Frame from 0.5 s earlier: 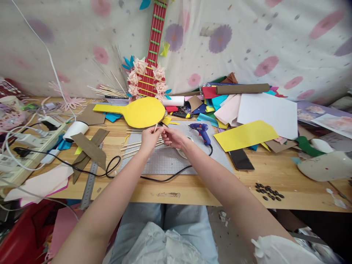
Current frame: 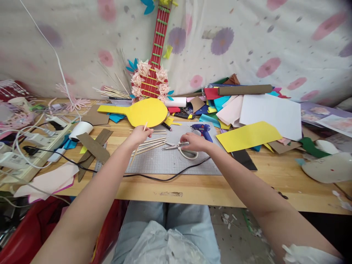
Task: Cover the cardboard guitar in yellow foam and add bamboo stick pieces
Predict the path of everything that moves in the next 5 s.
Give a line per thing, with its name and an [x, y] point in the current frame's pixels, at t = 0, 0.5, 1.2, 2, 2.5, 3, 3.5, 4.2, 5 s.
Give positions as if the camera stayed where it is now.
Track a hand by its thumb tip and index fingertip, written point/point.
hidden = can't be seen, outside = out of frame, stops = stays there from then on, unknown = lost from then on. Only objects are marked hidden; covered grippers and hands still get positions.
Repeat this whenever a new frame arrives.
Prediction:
white-handled scissors: [184, 148] [185, 141] [167, 143] stops
bamboo stick: [139, 143] [152, 153] [156, 155] stops
left hand: [153, 130]/[150, 134] [156, 136]/[157, 135] [155, 139]/[154, 138] [158, 141]/[155, 140] [157, 139]/[156, 139] [157, 141]/[155, 140] [155, 136]/[154, 139] stops
right hand: [182, 148]/[181, 143] [187, 145]/[186, 142] [163, 148]/[168, 142] [162, 149]/[169, 144] [161, 148]/[168, 143] [159, 148]/[167, 142] [164, 146]/[171, 143] stops

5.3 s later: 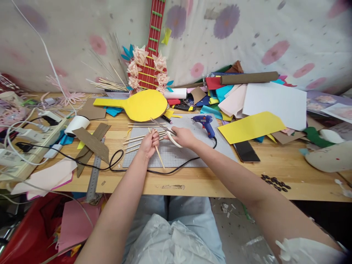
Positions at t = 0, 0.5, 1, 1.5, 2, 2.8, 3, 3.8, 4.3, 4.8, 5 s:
white-handled scissors: [169, 133] [168, 139] [169, 137] [169, 137] [169, 137] [169, 137] [168, 136] [168, 138] [170, 137] [179, 139] [180, 141]
left hand: [156, 128]/[154, 133] [158, 136]/[153, 133] [156, 131]/[153, 132] [158, 133]/[154, 133] [157, 133]/[155, 133] [158, 133]/[154, 135] [159, 134]/[154, 134] [159, 131]/[154, 135] [157, 128]/[155, 134] [151, 128]/[150, 128] [151, 127]/[152, 126]
right hand: [164, 137]/[172, 135] [162, 141]/[170, 137] [163, 139]/[172, 137] [164, 139]/[172, 136] [164, 141]/[171, 136] [164, 140]/[172, 135] [162, 139]/[169, 134] [162, 140]/[170, 135] [164, 140]/[171, 136] [175, 143]/[179, 136] [182, 142]/[179, 134]

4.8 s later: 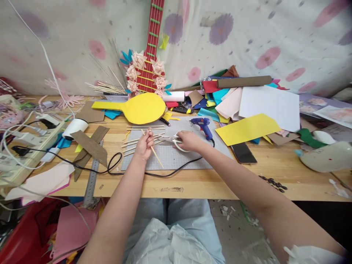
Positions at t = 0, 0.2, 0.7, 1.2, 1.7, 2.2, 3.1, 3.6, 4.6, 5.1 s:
white-handled scissors: [177, 142] [178, 143] [180, 145] [180, 145] [180, 145] [180, 145] [179, 146] [185, 147] [169, 144] [162, 145]
bamboo stick: [152, 149] [151, 148] [158, 155] [154, 154] [147, 148] [133, 129] hidden hidden hidden hidden
short bamboo piece: hidden hidden [162, 138] [177, 122] stops
left hand: [149, 131]/[149, 131] [150, 130]/[150, 129] [165, 135]/[163, 139] [150, 132]/[151, 136] [138, 127]/[142, 131] [149, 126]/[148, 127] [158, 141]/[153, 141] [153, 143]/[152, 145] [152, 129]/[152, 132] [149, 133]/[148, 136]
right hand: [174, 146]/[178, 139] [180, 145]/[177, 137] [162, 139]/[163, 140] [177, 125]/[178, 126] [180, 123]/[180, 127] [182, 130]/[182, 132] [185, 148]/[179, 140] [192, 150]/[189, 144] [162, 148]/[169, 142] [156, 150]/[165, 144]

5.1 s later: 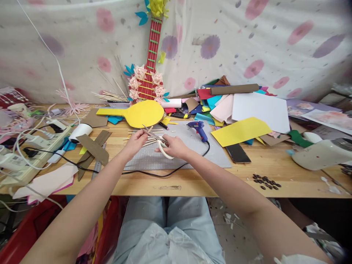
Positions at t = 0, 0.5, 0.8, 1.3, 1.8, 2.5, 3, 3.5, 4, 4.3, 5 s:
left hand: [149, 134]/[148, 137] [149, 134]/[150, 136] [151, 132]/[153, 135] [151, 134]/[153, 136] [151, 134]/[153, 137] [152, 137]/[152, 144] [153, 137]/[154, 144] [153, 135]/[153, 142] [153, 136]/[154, 142] [153, 134]/[154, 138] [153, 135]/[153, 141]
right hand: [155, 150]/[163, 145] [156, 145]/[163, 143] [157, 142]/[160, 139] [158, 142]/[162, 141] [157, 141]/[160, 139] [161, 143]/[162, 140] stops

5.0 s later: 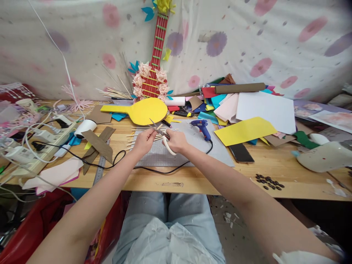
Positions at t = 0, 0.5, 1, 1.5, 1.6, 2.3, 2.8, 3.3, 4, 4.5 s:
white-handled scissors: [165, 139] [167, 136] [170, 138] [169, 140] [169, 139] [175, 151] [175, 151] [175, 151] [174, 148] [172, 133]
left hand: [156, 132]/[156, 138] [159, 130]/[159, 135] [165, 134]/[165, 138] [163, 132]/[163, 137] [158, 130]/[158, 135] [159, 139]/[159, 144] [158, 137]/[155, 141] [158, 135]/[154, 139] [150, 135]/[147, 139] [153, 129]/[155, 132]
right hand: [163, 140]/[166, 137] [165, 137]/[167, 135] [168, 139]/[168, 137] [167, 141]/[169, 139] [167, 141]/[169, 139] [159, 136]/[161, 139] [158, 135]/[160, 140] [160, 133]/[161, 137] [177, 152]/[177, 146] [166, 137]/[171, 133]

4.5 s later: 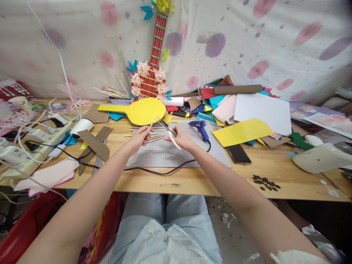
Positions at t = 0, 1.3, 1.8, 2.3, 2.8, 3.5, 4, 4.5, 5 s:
white-handled scissors: [171, 133] [157, 137] [165, 127] [165, 128] [168, 132] [167, 137] [168, 138] [165, 135] [164, 133]
bamboo stick: [142, 142] [143, 138] [146, 111] [147, 120] [149, 126] [158, 163] stops
left hand: [151, 129]/[153, 132] [148, 130]/[150, 131] [170, 127]/[164, 126] [173, 129]/[166, 131] [173, 137]/[167, 139] [158, 133]/[162, 136] [160, 134]/[163, 133] [159, 129]/[161, 131] [157, 127]/[159, 129]
right hand: [164, 138]/[169, 133] [155, 138]/[158, 138] [158, 126]/[158, 129] unknown

